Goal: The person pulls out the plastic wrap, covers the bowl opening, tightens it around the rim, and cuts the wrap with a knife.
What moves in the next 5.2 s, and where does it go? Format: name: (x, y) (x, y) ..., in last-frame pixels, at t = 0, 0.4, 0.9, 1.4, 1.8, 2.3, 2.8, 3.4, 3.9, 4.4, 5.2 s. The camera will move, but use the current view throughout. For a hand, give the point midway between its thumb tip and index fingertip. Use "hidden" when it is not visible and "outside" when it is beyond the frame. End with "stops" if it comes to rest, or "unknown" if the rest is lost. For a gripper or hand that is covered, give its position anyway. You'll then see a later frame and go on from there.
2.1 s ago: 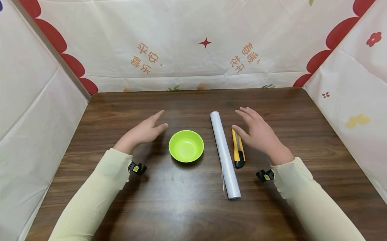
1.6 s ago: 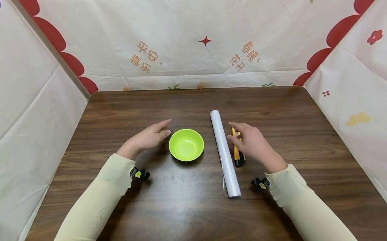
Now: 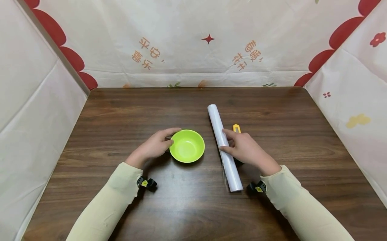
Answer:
roll of clear plastic wrap: (224, 147) (220, 141) (212, 130) (200, 122) (190, 123) (184, 125) (184, 128) (185, 129) (185, 128) (187, 128) (187, 125)
lime green bowl: (187, 146) (189, 149) (189, 153) (189, 154) (191, 155) (195, 154) stops
left hand: (184, 134) (186, 137) (187, 140) (185, 141) (188, 142) (191, 142) (192, 142) (187, 143) (155, 125) stops
right hand: (227, 139) (223, 135) (214, 125) (205, 120) (196, 121) (191, 123) (191, 126) (191, 126) (191, 125) (192, 125) (215, 113)

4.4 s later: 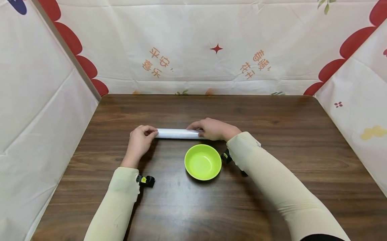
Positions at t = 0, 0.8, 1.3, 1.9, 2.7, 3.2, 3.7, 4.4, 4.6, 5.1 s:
left hand: (164, 131) (163, 130) (163, 128) (160, 126) (159, 119) (159, 119) (162, 117) (162, 119) (160, 118) (158, 116)
right hand: (199, 132) (222, 120) (237, 133) (238, 132) (235, 129) (236, 130) (235, 127) stops

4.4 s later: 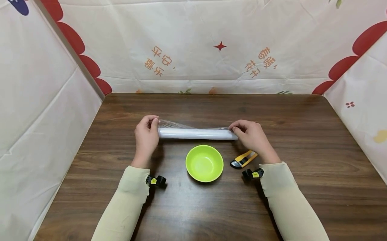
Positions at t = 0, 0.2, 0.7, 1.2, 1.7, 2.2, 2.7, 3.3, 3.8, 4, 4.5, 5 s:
left hand: (164, 118) (161, 118) (159, 116) (160, 114) (157, 112) (158, 112) (160, 114) (156, 111) (161, 113) stops
right hand: (238, 128) (237, 127) (239, 126) (241, 124) (241, 121) (243, 120) (243, 119) (244, 117) (245, 118) (246, 118) (248, 117) (249, 116)

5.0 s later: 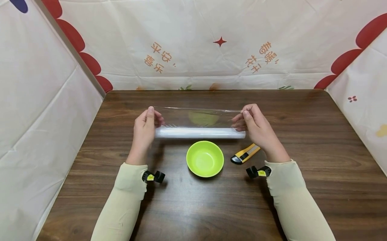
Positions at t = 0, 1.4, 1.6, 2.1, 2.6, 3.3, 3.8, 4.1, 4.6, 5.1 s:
roll of clear plastic wrap: (200, 133) (202, 130) (201, 129) (197, 126) (198, 125) (201, 129) stops
left hand: (163, 112) (163, 105) (164, 99) (161, 98) (162, 100) stops
right hand: (249, 113) (252, 108) (251, 104) (242, 110) (245, 108) (246, 107) stops

